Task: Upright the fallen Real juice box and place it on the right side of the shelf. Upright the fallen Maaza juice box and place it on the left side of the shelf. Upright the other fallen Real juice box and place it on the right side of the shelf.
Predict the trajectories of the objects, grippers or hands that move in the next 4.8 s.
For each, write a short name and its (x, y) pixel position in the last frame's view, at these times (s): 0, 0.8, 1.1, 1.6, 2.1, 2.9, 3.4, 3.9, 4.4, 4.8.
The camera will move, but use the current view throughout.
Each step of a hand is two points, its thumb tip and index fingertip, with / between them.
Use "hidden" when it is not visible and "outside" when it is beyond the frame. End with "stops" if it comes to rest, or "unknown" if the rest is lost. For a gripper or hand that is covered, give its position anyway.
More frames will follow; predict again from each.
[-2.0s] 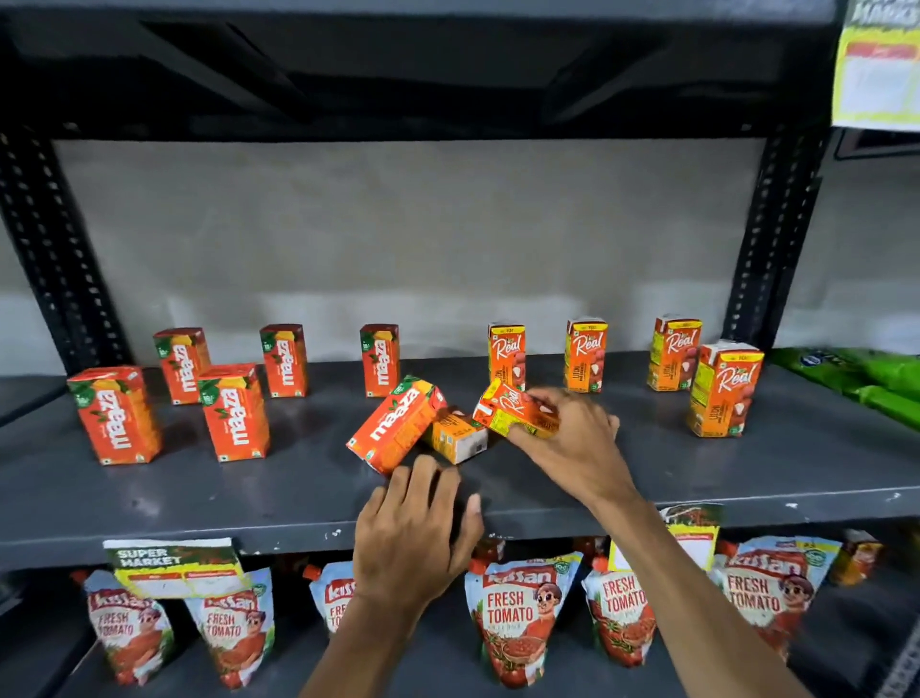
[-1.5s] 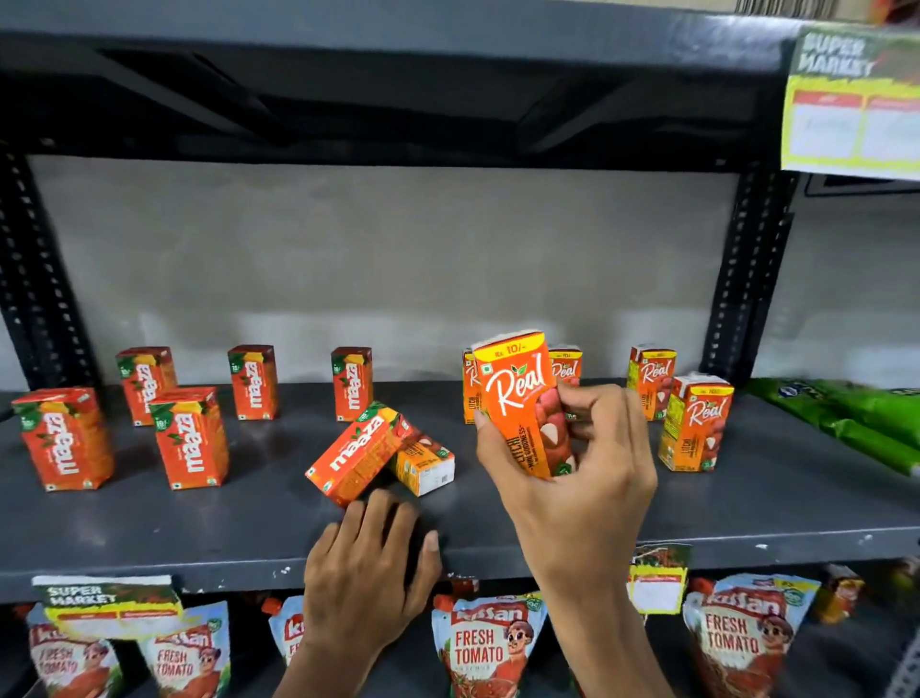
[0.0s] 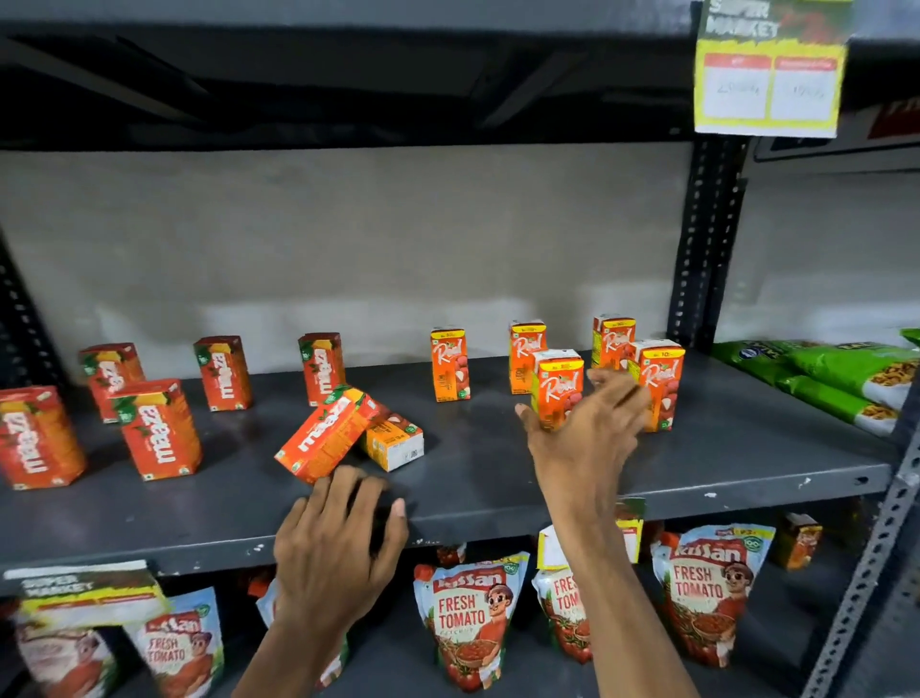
red Maaza juice box: (326, 435) (312, 434) (227, 400) (175, 401) (297, 423) stops
orange Real juice box: (391, 439) (391, 439) (391, 439) (391, 439) (391, 439) (373, 428) (407, 367) (439, 311) (451, 387) (449, 397)
left hand: (392, 494)/(373, 494) (212, 500)/(218, 511) (218, 504)/(221, 514) (219, 504)/(222, 513) (216, 502)/(218, 510) (357, 488)/(364, 482) (368, 498)/(372, 490) (365, 497)/(370, 489) (364, 497)/(367, 488) (361, 494)/(365, 482)
right hand: (515, 405)/(595, 376) (305, 435)/(300, 464) (213, 411)/(223, 405) (159, 427)/(189, 393) (298, 432)/(308, 413) (364, 441)/(404, 427) (392, 394)/(431, 370) (408, 356)/(472, 337) (426, 411)/(473, 405) (418, 423)/(476, 397)

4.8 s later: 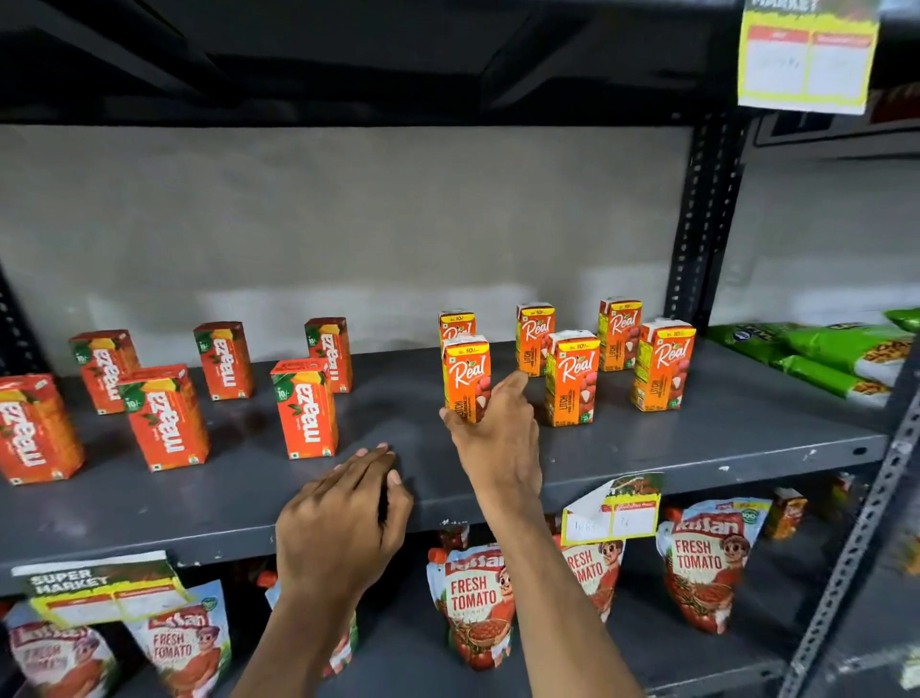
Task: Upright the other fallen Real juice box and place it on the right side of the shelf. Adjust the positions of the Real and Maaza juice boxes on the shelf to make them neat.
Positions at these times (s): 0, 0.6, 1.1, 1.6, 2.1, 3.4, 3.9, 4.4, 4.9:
left hand: (386, 478)/(386, 466) (478, 454)/(478, 441) (628, 386)/(547, 373) (605, 406)/(545, 370) (610, 404)/(545, 367) (611, 397)/(559, 375) (331, 400)/(276, 384) (339, 438)/(273, 413) (344, 427)/(280, 404)
right hand: (438, 406)/(495, 379) (540, 412)/(578, 385) (635, 395)/(703, 349) (641, 401)/(674, 375) (644, 402)/(677, 377) (655, 404)/(703, 352) (430, 395)/(509, 338) (435, 426)/(488, 388) (426, 422)/(480, 382)

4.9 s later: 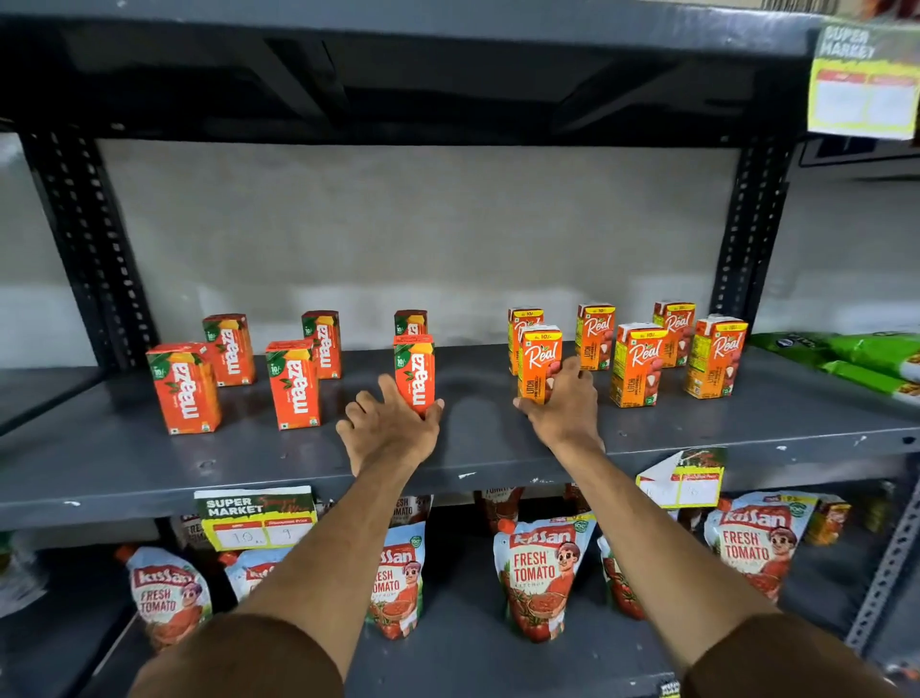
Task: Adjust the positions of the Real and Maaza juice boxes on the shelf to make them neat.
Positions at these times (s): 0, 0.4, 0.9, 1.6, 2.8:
red Maaza juice box: (184, 387) (184, 387) (184, 387) (184, 387) (206, 380)
left hand: (440, 399)/(382, 379) (441, 401)/(384, 389) (443, 401)/(383, 388) (217, 381)/(163, 378) (215, 414)/(158, 385)
right hand: (510, 398)/(556, 367) (512, 398)/(558, 365) (514, 398)/(559, 366) (254, 393)/(318, 339) (251, 420)/(308, 380)

